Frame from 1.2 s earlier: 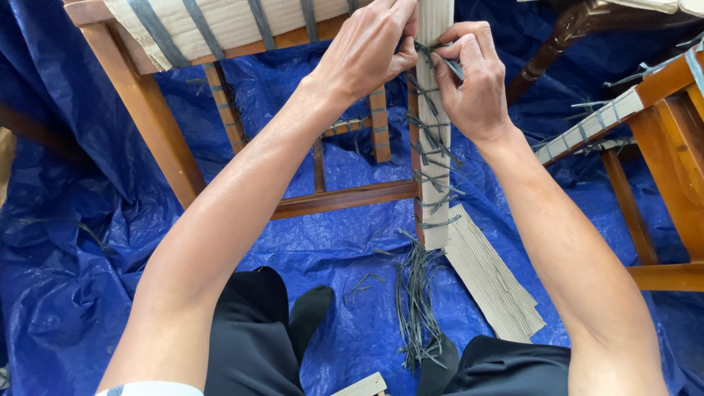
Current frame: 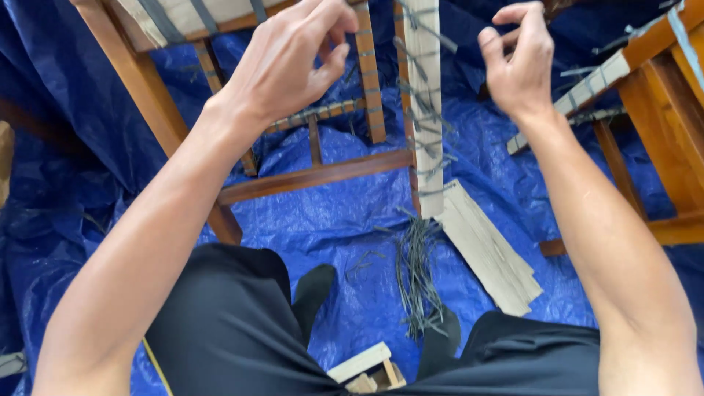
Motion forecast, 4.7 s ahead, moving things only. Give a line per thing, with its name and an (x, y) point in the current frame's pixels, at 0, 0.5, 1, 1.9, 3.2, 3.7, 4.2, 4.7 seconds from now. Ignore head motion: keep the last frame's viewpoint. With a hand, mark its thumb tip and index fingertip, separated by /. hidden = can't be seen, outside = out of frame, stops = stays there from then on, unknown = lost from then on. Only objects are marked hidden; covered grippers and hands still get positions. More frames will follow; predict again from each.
corrugated cardboard strip: (491, 247) (491, 247) (491, 247) (491, 247) (478, 236) stops
left hand: (334, 48)/(340, 33) (278, 101)/(281, 89) (287, 98)/(287, 87) (295, 103)/(298, 90) (310, 102)/(309, 90) (302, 105)/(301, 94) stops
right hand: (483, 35)/(500, 22) (453, 197)/(481, 201) (402, 267)/(438, 250) (426, 243)/(441, 237) (480, 250)/(494, 241) (477, 250)/(492, 242) (474, 248)/(477, 241) (470, 249)/(474, 243)

